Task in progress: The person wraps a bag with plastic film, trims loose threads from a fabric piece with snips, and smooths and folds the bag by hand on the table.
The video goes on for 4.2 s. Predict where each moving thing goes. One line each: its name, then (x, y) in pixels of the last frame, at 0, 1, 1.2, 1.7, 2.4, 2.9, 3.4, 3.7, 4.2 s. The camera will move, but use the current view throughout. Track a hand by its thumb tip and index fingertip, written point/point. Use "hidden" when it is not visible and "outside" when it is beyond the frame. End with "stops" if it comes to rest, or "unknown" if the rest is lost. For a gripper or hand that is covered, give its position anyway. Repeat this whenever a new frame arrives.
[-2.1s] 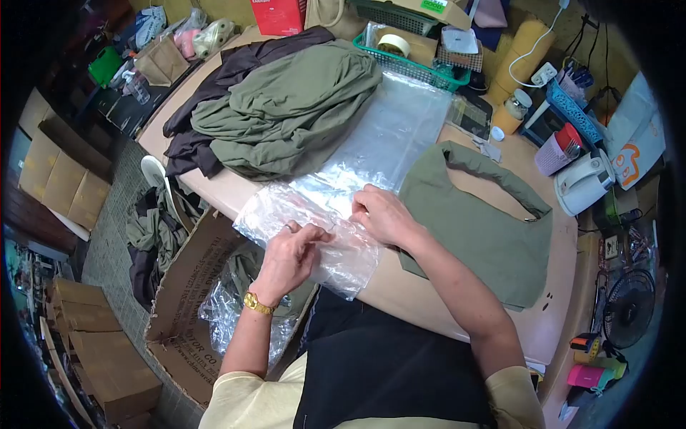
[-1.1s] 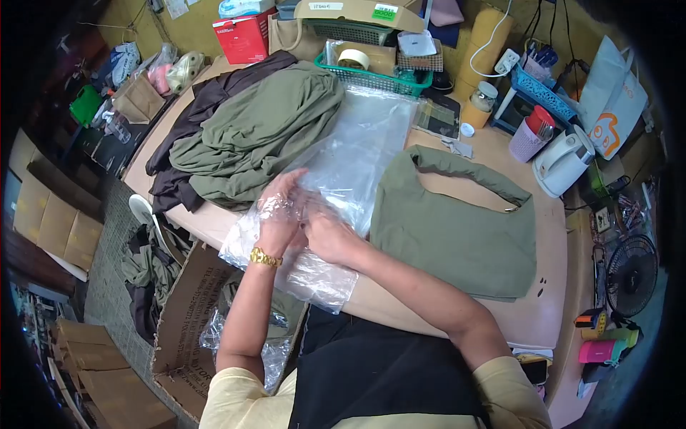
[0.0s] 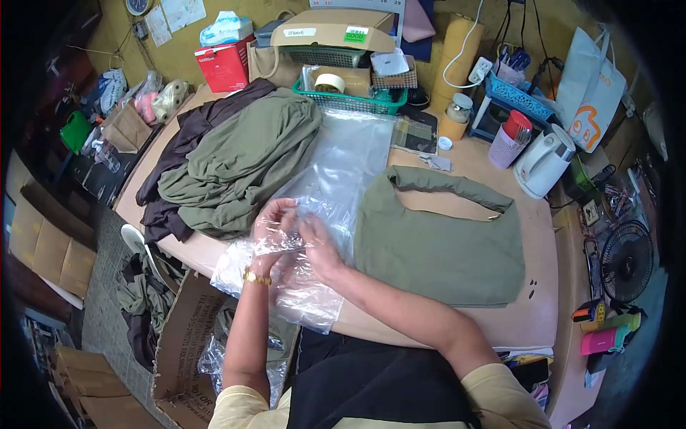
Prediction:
clear plastic bag: (313, 220) (308, 226) (307, 227) (302, 234) (211, 355) (356, 300) (402, 297) (396, 295) (402, 297)
left hand: (294, 207)/(295, 203) (263, 230)/(265, 219) (264, 245)/(261, 232) (271, 271)/(270, 273) (133, 365)/(123, 343) (404, 271)/(398, 226) (414, 302)/(396, 281) (377, 239)/(375, 227) (382, 248)/(372, 252)
right hand: (298, 222)/(299, 213) (276, 242)/(277, 213) (283, 242)/(278, 216) (287, 266)/(280, 245) (249, 300)/(247, 285) (443, 257)/(443, 257) (402, 237)/(407, 221) (393, 236)/(397, 233) (406, 239)/(414, 246)

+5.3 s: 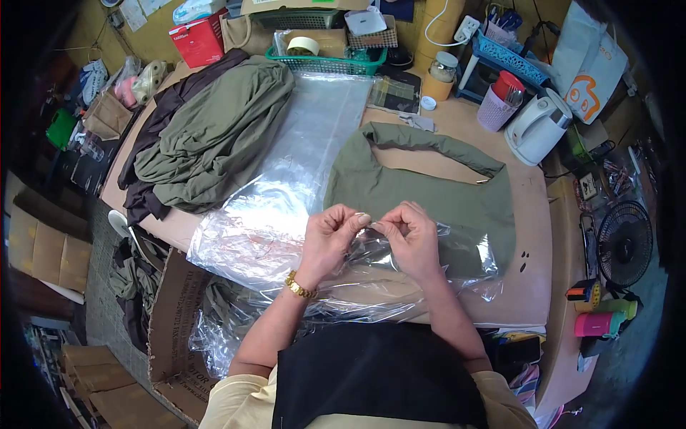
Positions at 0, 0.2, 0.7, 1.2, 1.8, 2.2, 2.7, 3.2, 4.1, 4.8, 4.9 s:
clear plastic bag: (386, 270) (386, 270) (387, 270) (369, 273) (384, 260) (415, 278) (390, 251) (404, 257) (382, 239) (407, 245) (378, 237)
left hand: (364, 210)/(360, 228) (370, 216)/(365, 234) (367, 213)/(366, 221) (319, 170)/(324, 187) (313, 128)/(309, 153) (347, 227)/(341, 230) (296, 180)/(305, 182) (314, 208)/(327, 210) (296, 168)/(308, 168) (318, 204)/(327, 205) (291, 174)/(308, 176)
right hand: (377, 220)/(388, 224) (379, 216)/(387, 227) (386, 211)/(387, 218) (399, 299)/(402, 290) (461, 332)/(449, 303) (511, 288)/(506, 281) (526, 272)/(515, 270) (543, 216)/(534, 224) (472, 251)/(474, 260) (501, 233)/(481, 245) (470, 264)/(460, 274)

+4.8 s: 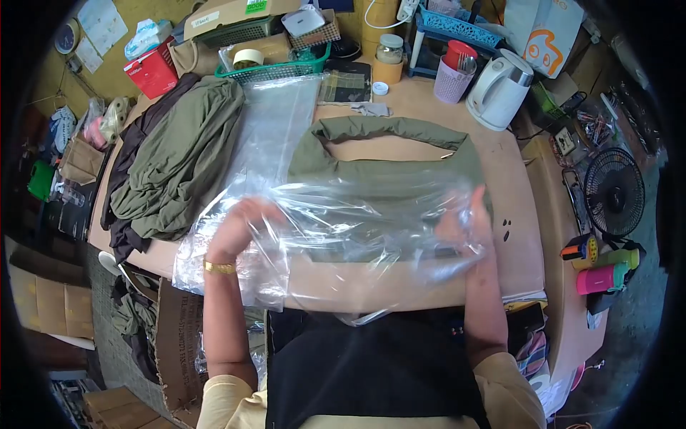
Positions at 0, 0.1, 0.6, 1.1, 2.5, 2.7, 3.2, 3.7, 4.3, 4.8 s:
olive green shoulder bag: (390, 196) (390, 196) (390, 196) (387, 202) (406, 213) (408, 211) (382, 202) (387, 214) (371, 232) (405, 200)
clear plastic bag: (364, 236) (332, 233) (333, 232) (243, 168) (313, 170) (315, 170) (287, 190) (281, 211) (329, 101) (354, 132)
left hand: (271, 212)/(281, 210) (239, 188)/(256, 187) (218, 198)/(237, 199) (157, 179)/(141, 164) (383, 239)/(349, 186) (384, 243)/(357, 191) (247, 244)/(234, 210) (239, 254)/(239, 239) (246, 163)/(272, 99) (319, 252)/(355, 179)
right hand: (466, 207)/(447, 222) (437, 244)/(431, 256) (454, 232)/(438, 245) (428, 228)/(427, 189) (454, 251)/(458, 240) (459, 243)/(461, 232) (358, 187)/(354, 177) (366, 195)/(364, 184) (423, 184)/(397, 175) (410, 128)/(407, 121)

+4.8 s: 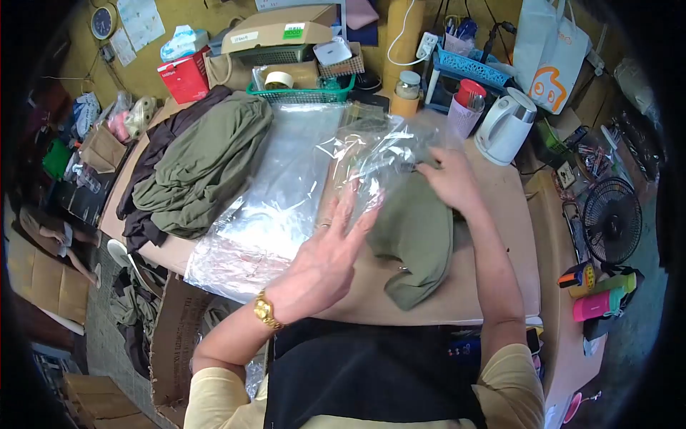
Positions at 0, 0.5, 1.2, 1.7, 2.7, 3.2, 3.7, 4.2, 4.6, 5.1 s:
olive green shoulder bag: (413, 220) (388, 231) (391, 243) (399, 240) (385, 228) (411, 225) (419, 229) (418, 224) (405, 213) (397, 211)
clear plastic bag: (375, 156) (353, 196) (368, 238) (405, 230) (398, 228) (409, 239) (422, 228) (423, 226) (423, 231) (416, 227)
left hand: (337, 254)/(374, 194) (323, 281)/(349, 235) (414, 170)/(415, 168) (484, 258)/(482, 260) (501, 284)/(508, 277) (366, 304)/(389, 282) (372, 293)/(370, 266) (380, 299)/(380, 292) (423, 352)/(420, 345) (374, 294)/(389, 299)
right hand: (421, 158)/(418, 152) (340, 212)/(344, 184) (334, 227)/(331, 189) (332, 233)/(328, 201) (359, 185)/(367, 153) (367, 225)/(361, 193) (359, 214)/(350, 187) (358, 178)/(357, 172) (332, 202)/(340, 191) (336, 227)/(323, 203)

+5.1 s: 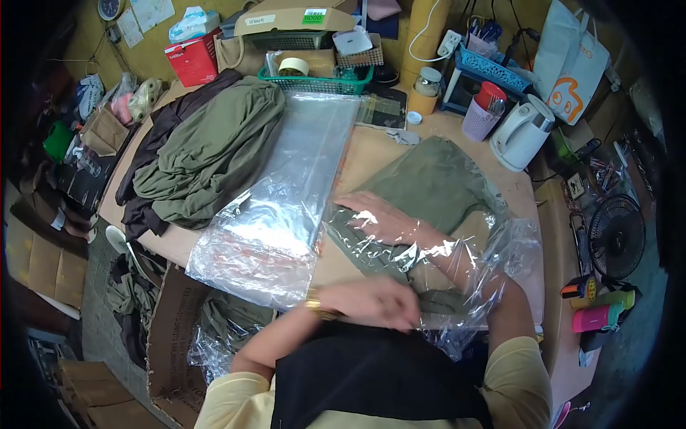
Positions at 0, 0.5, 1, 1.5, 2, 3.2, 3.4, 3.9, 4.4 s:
olive green shoulder bag: (416, 212) (412, 212) (405, 217) (400, 235) (397, 232) (386, 217) (388, 212) (376, 212) (371, 211)
clear plastic bag: (434, 231) (430, 233) (428, 237) (423, 245) (416, 244) (413, 234) (415, 230) (405, 225) (397, 225)
left hand: (392, 300)/(406, 305) (343, 231)/(307, 213) (333, 220)/(314, 196) (324, 259)/(305, 227) (322, 262)/(286, 225) (317, 250)/(288, 214) (346, 266)/(337, 217) (334, 162)/(318, 172) (345, 179)/(330, 181)
right hand: (351, 226)/(339, 199) (349, 214)/(341, 186) (347, 234)/(335, 216) (391, 184)/(400, 156) (352, 230)/(341, 206) (356, 244)/(342, 212) (384, 243)/(375, 206) (383, 245)/(382, 209) (387, 245)/(380, 210)

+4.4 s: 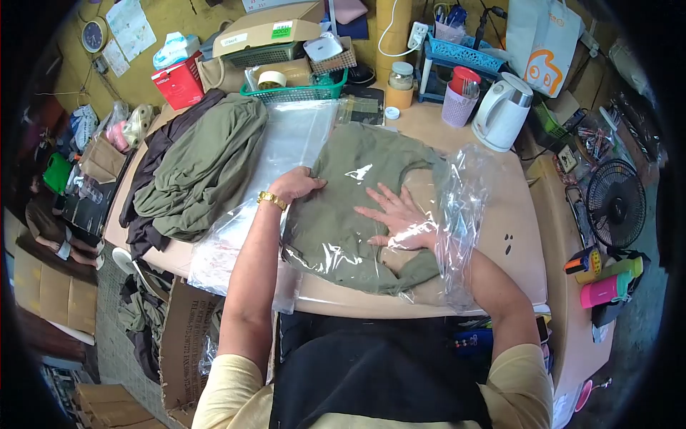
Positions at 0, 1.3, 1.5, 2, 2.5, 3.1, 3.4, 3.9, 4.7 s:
olive green shoulder bag: (354, 206) (320, 217) (320, 216) (317, 216) (315, 215) (320, 216) stops
clear plastic bag: (381, 217) (363, 221) (359, 220) (372, 223) (373, 223) (370, 219) (369, 228) (372, 225) (384, 226)
black thread snips: (428, 148) (428, 148) (415, 138) (407, 129) stops
left hand: (325, 178)/(313, 182) (323, 213)/(303, 185) (323, 213)/(304, 185) unknown
right hand: (372, 237)/(362, 205) (452, 154)/(460, 147) (423, 144)/(434, 130) (492, 147)/(495, 137) (488, 135)/(493, 134) (475, 251)/(479, 238) (541, 228)/(544, 218) (471, 186)/(491, 172) (515, 233)/(532, 226)

